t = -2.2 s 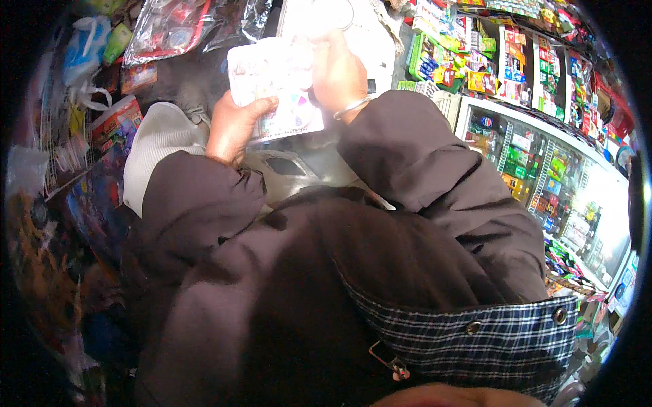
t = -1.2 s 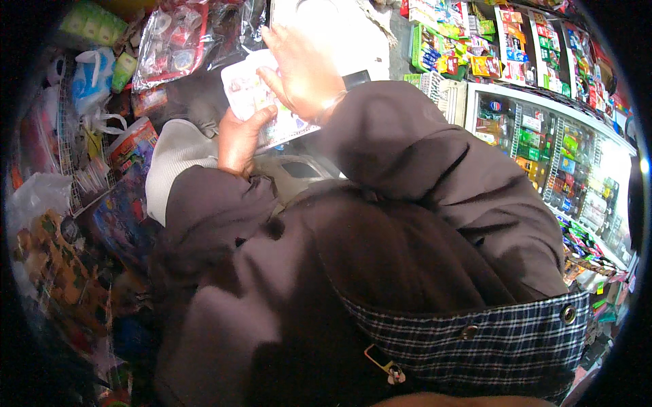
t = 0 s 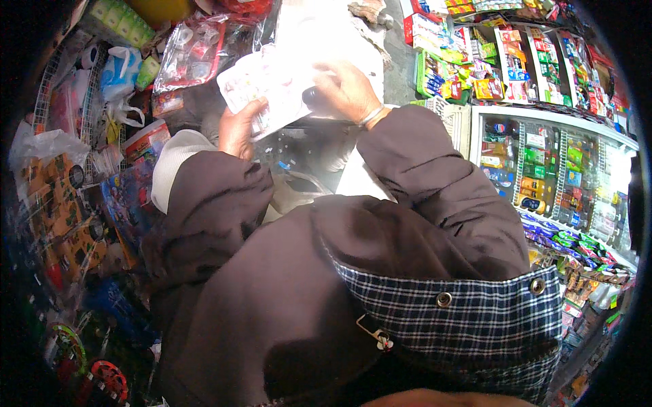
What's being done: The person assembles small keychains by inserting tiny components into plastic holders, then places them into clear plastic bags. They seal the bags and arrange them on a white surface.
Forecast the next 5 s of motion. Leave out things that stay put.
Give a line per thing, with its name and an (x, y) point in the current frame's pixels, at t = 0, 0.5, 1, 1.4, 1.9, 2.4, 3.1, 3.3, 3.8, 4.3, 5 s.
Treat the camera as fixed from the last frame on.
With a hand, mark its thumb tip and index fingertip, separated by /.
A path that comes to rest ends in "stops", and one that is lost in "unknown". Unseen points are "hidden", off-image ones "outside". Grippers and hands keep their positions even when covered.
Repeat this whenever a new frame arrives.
pink and white keychain packet in clear plastic: (265, 89) (274, 84) (275, 86) (279, 88) (280, 90) (276, 94) (286, 102) (287, 106) (287, 103) stops
left hand: (263, 99)/(258, 89) (263, 89)/(262, 88) (275, 91)/(269, 92) (279, 94)/(271, 94) (281, 97)/(272, 93) (276, 103)/(268, 95) (278, 116)/(271, 108) (280, 118)/(273, 110) (281, 112)/(276, 105) stops
right hand: (313, 79)/(313, 63) (338, 87)/(340, 87) (349, 88)/(350, 90) (349, 89)/(349, 94) (354, 81)/(355, 88) (346, 70)/(343, 76) (329, 63)/(325, 64) (326, 67)/(322, 67) (325, 70)/(320, 69) (329, 62)/(325, 61) (332, 62)/(328, 63)

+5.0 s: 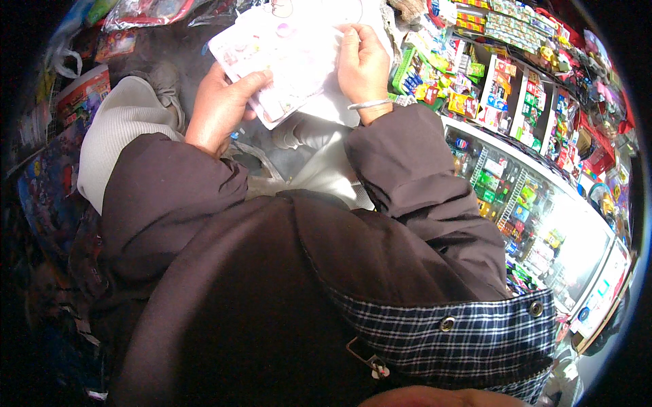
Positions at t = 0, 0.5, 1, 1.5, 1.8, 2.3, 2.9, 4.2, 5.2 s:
pink and white keychain packet in clear plastic: (277, 61) (256, 51) (277, 44) (293, 26) (312, 22) (323, 15) (318, 17) (320, 39) (304, 30)
left hand: (267, 72)/(256, 63) (356, 74)/(354, 43) (390, 92)/(389, 86) (392, 66)/(397, 51) (290, 9)/outside (309, 11)/(269, 4) (303, 16)/(268, 13) (329, 20)/outside (341, 58)/(365, 14)
right hand: (350, 33)/(341, 31) (345, 35)/(340, 34) (347, 39)/(343, 38) (363, 34)/(358, 31) (389, 1)/(377, 1) (398, 11)/(381, 16) (395, 9)/(375, 15) (363, 23)/(363, 14) (354, 26)/(367, 8)

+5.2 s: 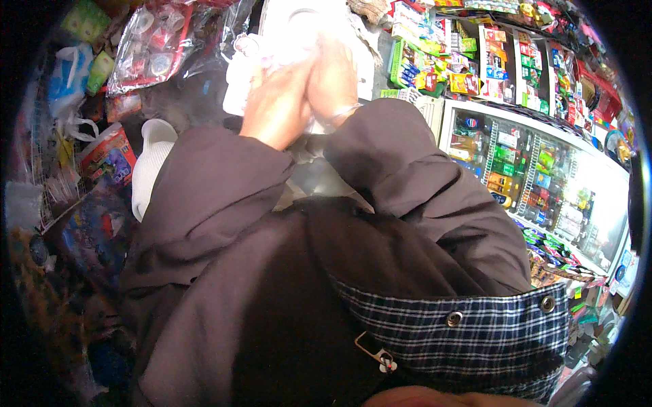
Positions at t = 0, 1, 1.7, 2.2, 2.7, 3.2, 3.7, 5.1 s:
pink and white keychain packet in clear plastic: (267, 75) (285, 96) (262, 78) (266, 75) (273, 78) (282, 82) (281, 87) (274, 89)
left hand: (308, 92)/(314, 43) (335, 77)/(339, 59) (222, 65)/(218, 66) (231, 89)/(223, 80) (247, 98)/(241, 92) (255, 101)/(251, 97) (258, 104)/(253, 97) (365, 136)/(358, 114)
right hand: (313, 54)/(321, 31) (296, 65)/(304, 42) (347, 88)/(344, 84) (351, 83)/(348, 85) (350, 76)/(343, 82) (353, 43)/(346, 36) (345, 44)/(339, 37) (315, 58)/(335, 37)

